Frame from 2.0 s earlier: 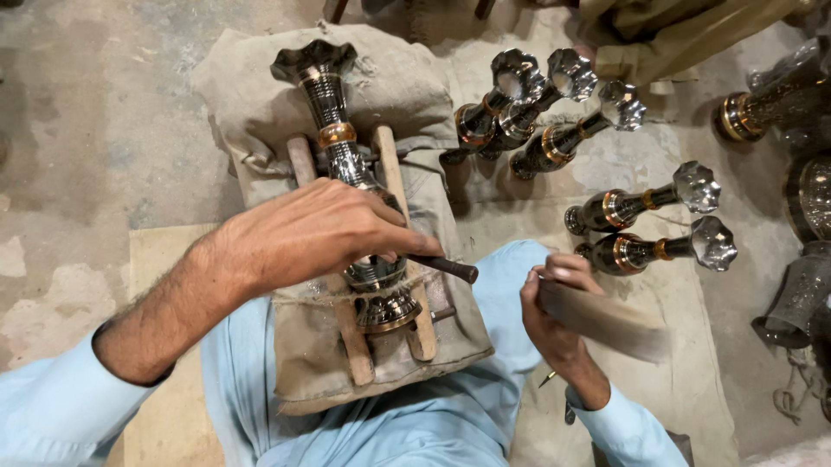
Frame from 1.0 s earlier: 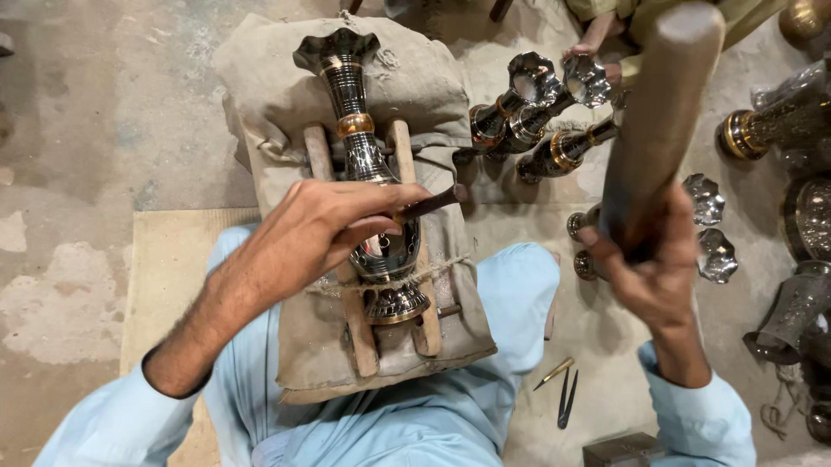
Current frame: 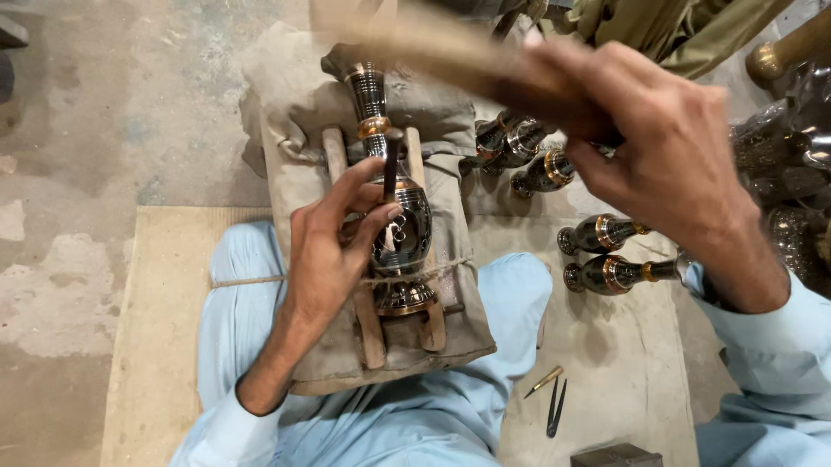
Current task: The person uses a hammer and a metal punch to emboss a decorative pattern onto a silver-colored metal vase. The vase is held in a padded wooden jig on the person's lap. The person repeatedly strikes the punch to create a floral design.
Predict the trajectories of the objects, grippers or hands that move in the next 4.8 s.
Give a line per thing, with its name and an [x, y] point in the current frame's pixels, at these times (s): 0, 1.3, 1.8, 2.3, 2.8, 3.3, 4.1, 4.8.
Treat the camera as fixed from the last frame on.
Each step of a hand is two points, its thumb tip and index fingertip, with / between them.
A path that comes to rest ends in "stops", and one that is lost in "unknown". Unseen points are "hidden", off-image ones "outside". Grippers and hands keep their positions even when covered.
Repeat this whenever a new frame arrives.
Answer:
dark metal punch: [391, 169] [417, 181] [439, 198] [444, 220] [444, 218] [459, 214] [446, 209] [365, 173]
flat wooden mallet stick: [493, 71] [491, 154] [569, 179] [522, 224] [516, 248] [466, 255] [506, 220] [484, 163]
left hand: [403, 200]/[389, 146] [412, 215]/[416, 154] [410, 229]/[431, 186] [404, 241]/[444, 207] [408, 236]/[445, 211] [422, 228]/[458, 204] [401, 223]/[442, 199] [389, 204]/[359, 159]
right hand: [571, 132]/[540, 57] [550, 188]/[521, 128] [568, 228]/[585, 168] [551, 253]/[563, 224] [527, 273]/[540, 245] [500, 292]/[496, 252] [517, 257]/[530, 234] [548, 193]/[532, 143]

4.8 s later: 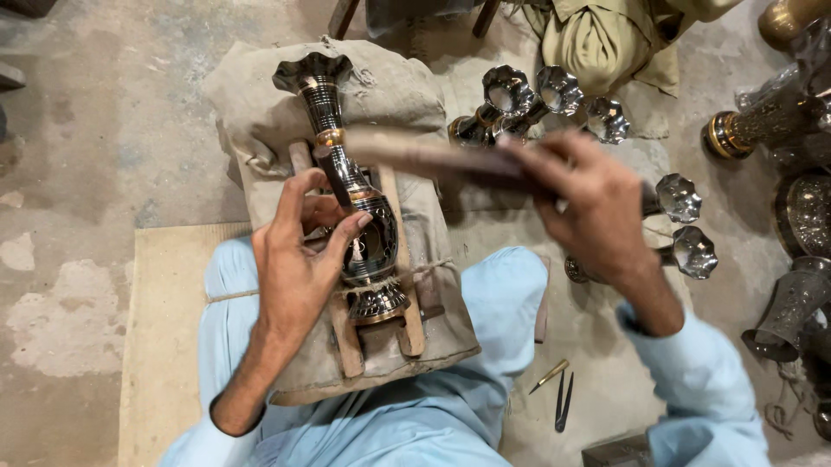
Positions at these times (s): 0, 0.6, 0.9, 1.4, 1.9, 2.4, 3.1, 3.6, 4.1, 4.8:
dark metal punch: [338, 184] [340, 188] [358, 177] [390, 178] [419, 188] [434, 218] [307, 139] [325, 144] [321, 159] [330, 152]
flat wooden mallet stick: [461, 162] [440, 99] [461, 65] [524, 87] [567, 134] [551, 224] [590, 266] [506, 97] [393, 30] [432, 22]
left hand: [366, 213]/[330, 171] [369, 212]/[329, 174] [373, 214]/[349, 168] [383, 219]/[379, 169] [389, 223]/[407, 175] [401, 239]/[431, 202] [330, 183]/[294, 128] [357, 183]/[323, 140] [357, 187]/[313, 154] [363, 188]/[328, 150]
right hand: [533, 186]/[505, 137] [509, 112]/[460, 52] [537, 136]/[494, 58] [539, 168]/[528, 99] [541, 215]/[553, 161] [527, 258]/[546, 227] [475, 299]/[482, 273] [537, 180]/[543, 102] [446, 38]/outside [473, 30]/outside

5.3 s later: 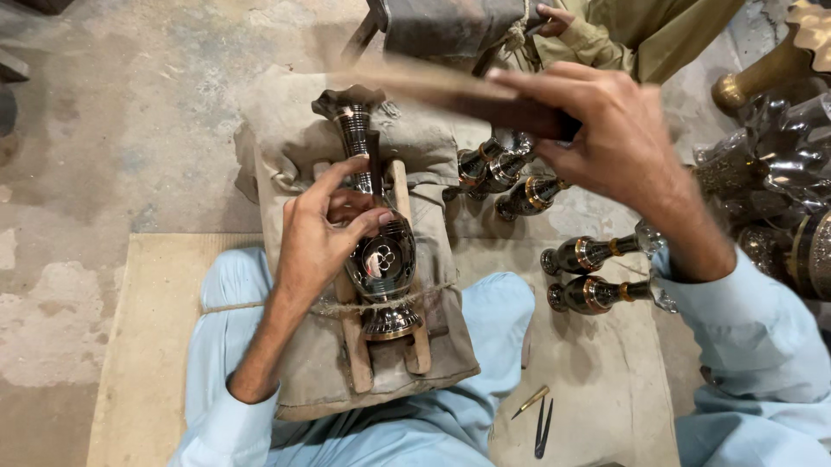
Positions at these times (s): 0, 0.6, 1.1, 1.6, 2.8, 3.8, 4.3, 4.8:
dark metal punch: [375, 169] [417, 185] [439, 225] [389, 173] [357, 182] [402, 177] [411, 185] [423, 190]
flat wooden mallet stick: [474, 97] [503, 179] [517, 221] [487, 237] [394, 58] [501, 122] [515, 118] [523, 153]
left hand: [384, 214]/[365, 159] [404, 224]/[409, 172] [409, 247]/[445, 211] [392, 217]/[383, 160] [382, 217]/[352, 181] [403, 219]/[395, 167] [407, 223]/[407, 169] [408, 228]/[421, 175]
right hand: [539, 134]/[504, 77] [554, 229]/[544, 165] [543, 262]/[559, 212] [535, 273]/[514, 219] [472, 99]/[431, 64] [542, 163]/[511, 97] [564, 198]/[567, 124] [559, 225]/[566, 161]

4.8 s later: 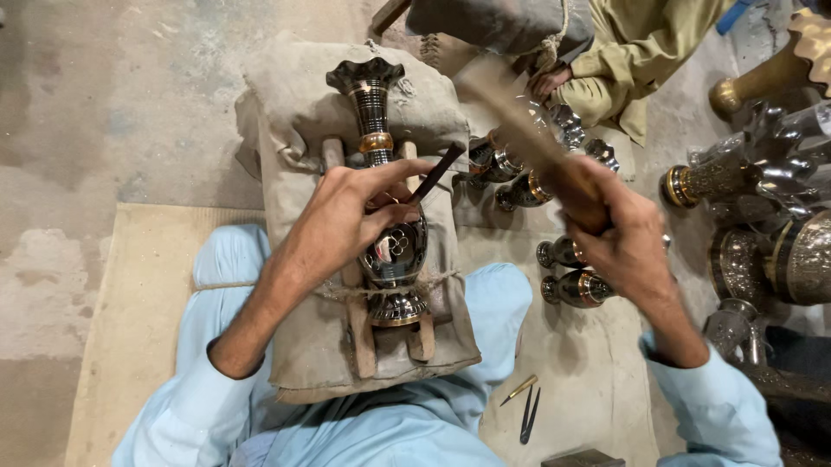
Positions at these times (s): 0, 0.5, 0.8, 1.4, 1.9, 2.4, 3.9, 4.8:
dark metal punch: [435, 175] [454, 212] [446, 228] [426, 171] [416, 166] [400, 158] [365, 164] [391, 174]
flat wooden mallet stick: [538, 145] [604, 205] [525, 238] [522, 187] [525, 126] [490, 110] [387, 51] [459, 126]
left hand: [416, 214]/[435, 159] [407, 231]/[463, 196] [408, 244]/[459, 215] [408, 213]/[421, 155] [402, 206]/[410, 153] [398, 206]/[391, 147] [384, 204]/[359, 161] [393, 216]/[379, 165]
right hand: [566, 222]/[582, 157] [570, 231]/[595, 207] [548, 254]/[562, 233] [558, 239]/[551, 179] [589, 177]/[574, 113] [578, 143]/[545, 78] [491, 99]/[432, 22] [546, 154]/[511, 90]

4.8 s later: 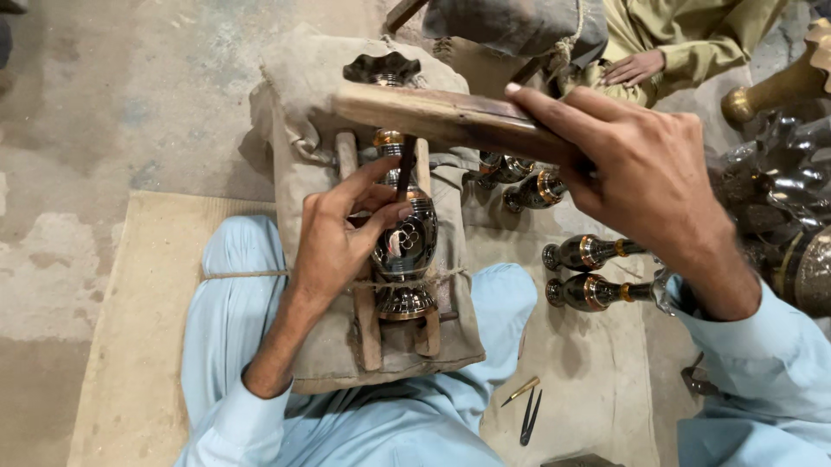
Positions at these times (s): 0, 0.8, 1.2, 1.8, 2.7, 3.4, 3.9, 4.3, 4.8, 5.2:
dark metal punch: [405, 169] [446, 217] [424, 158] [432, 163] [411, 155] [376, 160] [344, 169] [331, 182] [328, 190] [356, 172]
flat wooden mallet stick: [474, 123] [605, 234] [510, 214] [583, 129] [559, 69] [449, 29] [374, 48] [323, 122] [385, 104] [364, 62]
left hand: [406, 210]/[393, 159] [406, 230]/[457, 201] [414, 201]/[419, 141] [410, 201]/[430, 146] [406, 196]/[404, 141] [389, 200]/[370, 153] [373, 200]/[340, 163] [365, 206]/[325, 174] [367, 211]/[325, 185] [383, 207]/[356, 168]
right hand: [559, 153]/[527, 88] [565, 231]/[593, 187] [555, 262]/[543, 199] [592, 209]/[597, 139] [587, 147]/[572, 74] [508, 83]/[474, 7] [455, 46]/[395, 16] [366, 73]/[348, 65] [348, 104]/[294, 59] [476, 96]/[414, 48]

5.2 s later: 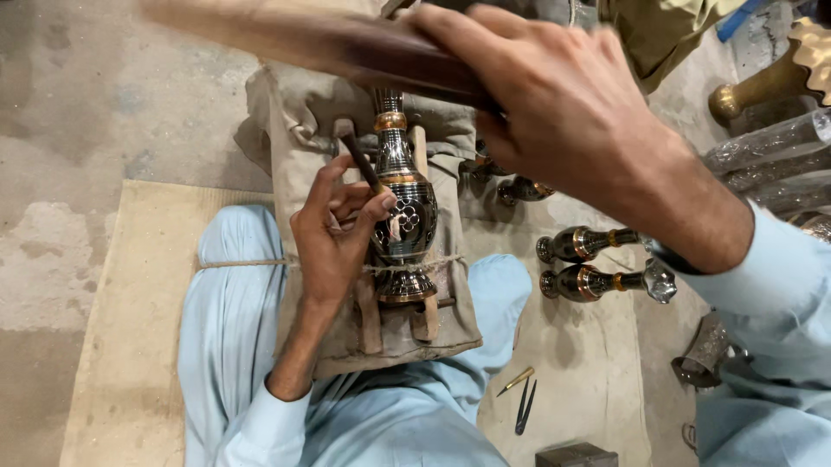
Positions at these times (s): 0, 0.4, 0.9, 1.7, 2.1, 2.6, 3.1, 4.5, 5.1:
dark metal punch: [362, 163] [406, 175] [443, 202] [401, 158] [401, 164] [390, 161] [366, 162] hidden hidden
flat wooden mallet stick: [377, 52] [522, 85] [603, 180] [508, 191] [566, 91] [522, 111] [497, 94] [286, 136] [421, 78]
left hand: [388, 198]/[362, 160] [405, 208]/[399, 158] [411, 224]/[444, 189] [401, 200]/[397, 147] [400, 201]/[398, 151] [395, 201]/[381, 149] [384, 200]/[359, 152] [356, 223]/[324, 205] [360, 215]/[320, 187]
right hand: [483, 86]/[425, 39] [558, 146]/[555, 69] [584, 211]/[603, 178] [565, 237]/[542, 176] [596, 155]/[584, 90] [559, 128]/[530, 68] [538, 84]/[470, 45] [248, 164]/[262, 131] [302, 125]/[258, 81]

